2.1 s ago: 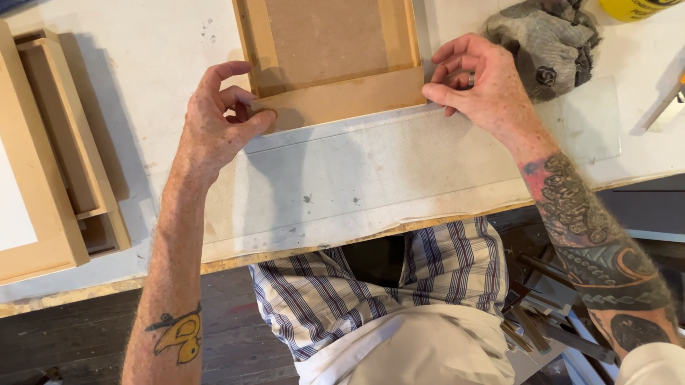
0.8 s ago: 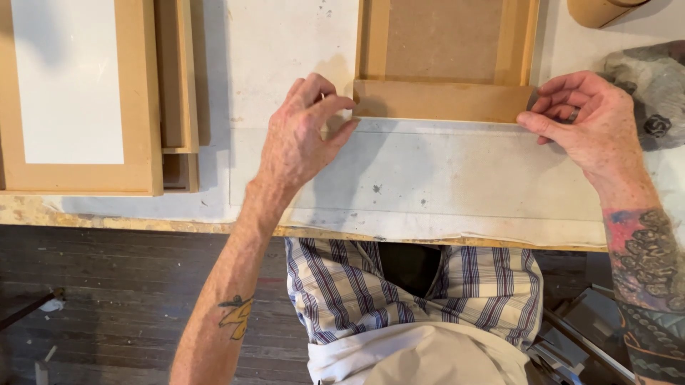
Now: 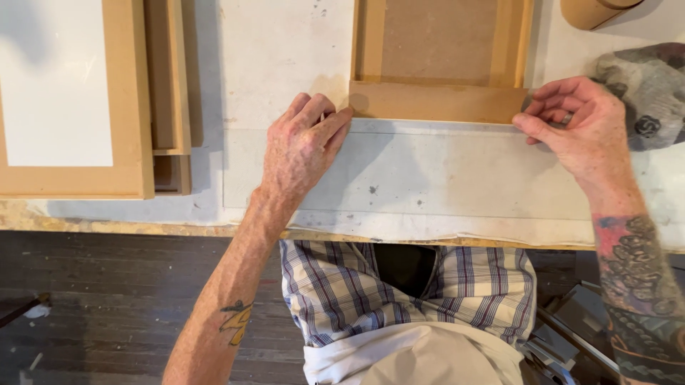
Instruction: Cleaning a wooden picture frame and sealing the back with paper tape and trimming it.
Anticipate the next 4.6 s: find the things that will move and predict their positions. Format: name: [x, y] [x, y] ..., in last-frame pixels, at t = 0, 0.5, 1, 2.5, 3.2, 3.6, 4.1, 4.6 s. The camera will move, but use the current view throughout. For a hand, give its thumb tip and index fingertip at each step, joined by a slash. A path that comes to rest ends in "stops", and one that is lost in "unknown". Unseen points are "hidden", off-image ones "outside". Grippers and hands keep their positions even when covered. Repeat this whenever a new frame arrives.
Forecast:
strip of brown paper tape: [437, 103] [448, 98] [456, 99] [414, 95] stops
left hand: [343, 110]/[344, 119] [350, 133]/[350, 110] [355, 133]/[353, 108] [368, 28]/[361, 3] [372, 29]/[368, 1] [368, 27]/outside [366, 26]/outside [365, 34]/outside
right hand: [516, 118]/[534, 98] [364, 163]/[356, 125] [510, 168]/[532, 128] [543, 27]/[547, 8] [573, 18]/[564, 6] [550, 23]/[552, 1] [569, 17]/[552, 7] [423, 48]/outside

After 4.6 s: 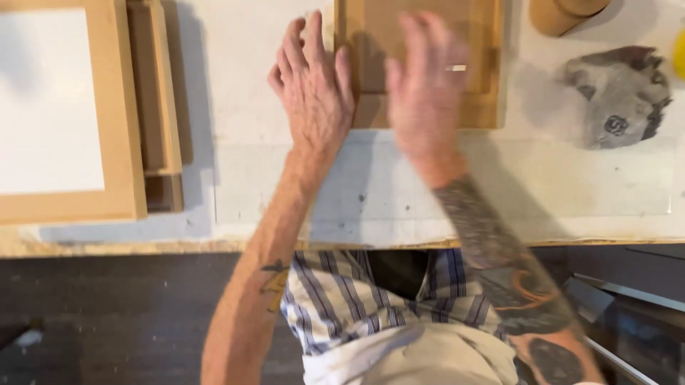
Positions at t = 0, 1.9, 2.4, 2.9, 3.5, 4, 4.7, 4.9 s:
yellow and black utility knife: hidden hidden [374, 197] [373, 195] [377, 204] [385, 233] [542, 236] [545, 232]
left hand: [341, 56]/[315, 21] [355, 149]/[347, 120] [358, 137]/[347, 110] [354, 128]/[344, 110] [348, 127]/[339, 115] [357, 137]/[341, 114] [517, 87]/[513, 84] [506, 78]/[510, 79]

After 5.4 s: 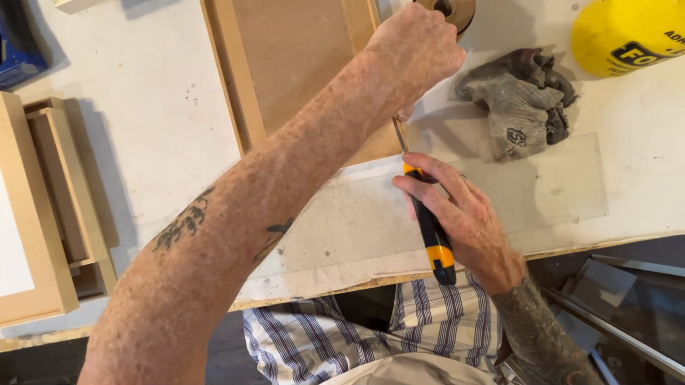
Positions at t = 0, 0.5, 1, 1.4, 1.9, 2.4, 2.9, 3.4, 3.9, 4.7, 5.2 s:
strip of brown paper tape: [372, 148] [372, 148] [372, 148] [372, 148] [372, 148] [372, 148] [372, 148] [334, 141] [330, 145] [321, 154] [286, 162]
yellow and black utility knife: [428, 219] [432, 215] [426, 212] [434, 237] [434, 245] outside [656, 113] stops
left hand: [402, 106]/[420, 74] [408, 92]/[436, 65] [416, 75]/[437, 70] [406, 96]/[434, 70] [421, 71]/[436, 69] [389, 125]/[408, 115] [260, 201]/[248, 196] [253, 190]/[246, 192] [247, 190]/[241, 194] [257, 192]/[250, 186] [254, 192]/[245, 186]
right hand: [411, 198]/[399, 180] [405, 192]/[401, 177] [397, 196]/[397, 179] [400, 218]/[403, 197] [408, 227]/[410, 208] [679, 136]/outside [430, 156]/[435, 145] [344, 167]/[344, 158] [296, 181]/[290, 173] [364, 168]/[369, 157] [318, 189]/[311, 169]

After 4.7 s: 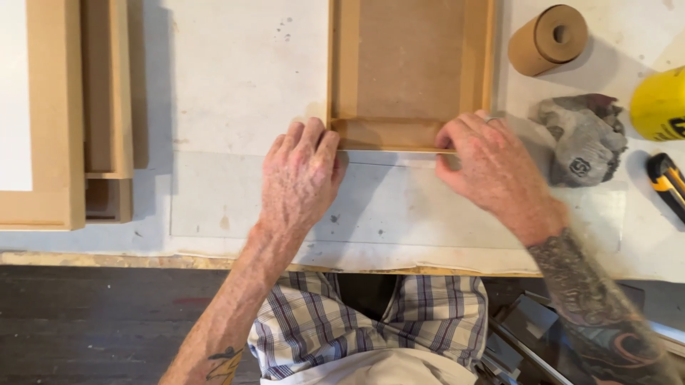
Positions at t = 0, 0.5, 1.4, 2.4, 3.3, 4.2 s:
strip of brown paper tape: [401, 135] [368, 132] [406, 134] [389, 137] stops
crumpled grey rag: [582, 138] [582, 138] [582, 138] [431, 116] [364, 109] [367, 93]
left hand: [331, 154]/[331, 146] [328, 153]/[330, 144] [337, 162]/[334, 143] [404, 202]/[373, 150] [409, 212]/[364, 152] [411, 210]/[365, 152]
right hand: [437, 160]/[447, 151] [387, 168]/[389, 146] [428, 162]/[440, 153] [426, 137]/[397, 126] [359, 120]/[336, 111] [359, 109]/[333, 108]

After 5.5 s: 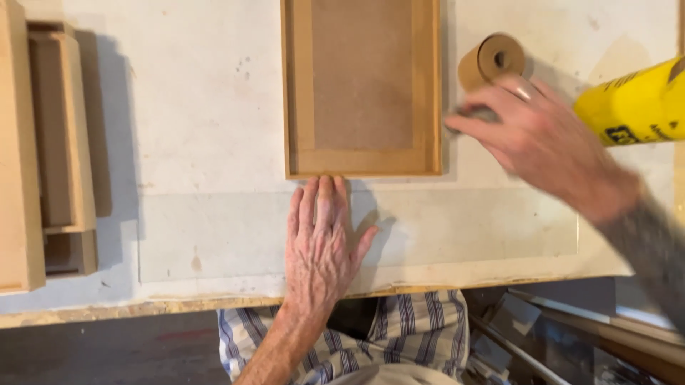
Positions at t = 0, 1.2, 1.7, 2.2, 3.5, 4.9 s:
wooden picture frame with brown backing: [363, 75] [377, 66] outside [504, 22] [366, 49] [372, 46]
crumpled grey rag: [476, 118] hidden [548, 177] [548, 177] [548, 135] [567, 2]
left hand: [377, 225]/[337, 179] [412, 196]/[393, 178] [315, 190]/[283, 133] [251, 149]/[199, 80] outside outside
right hand: [486, 134]/[456, 118] outside [598, 94]/[599, 102] outside [552, 122]/[549, 102] outside

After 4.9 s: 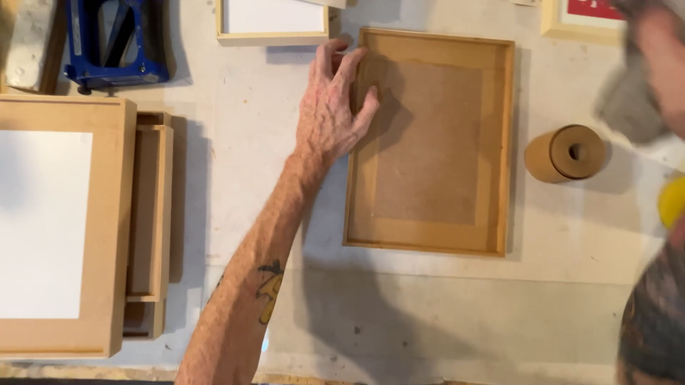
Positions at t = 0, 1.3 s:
crumpled grey rag: [637, 91] outside
left hand: [372, 92]/[363, 57] [460, 305]/[447, 272]
right hand: [616, 34]/[610, 11] [626, 312]/[648, 275]

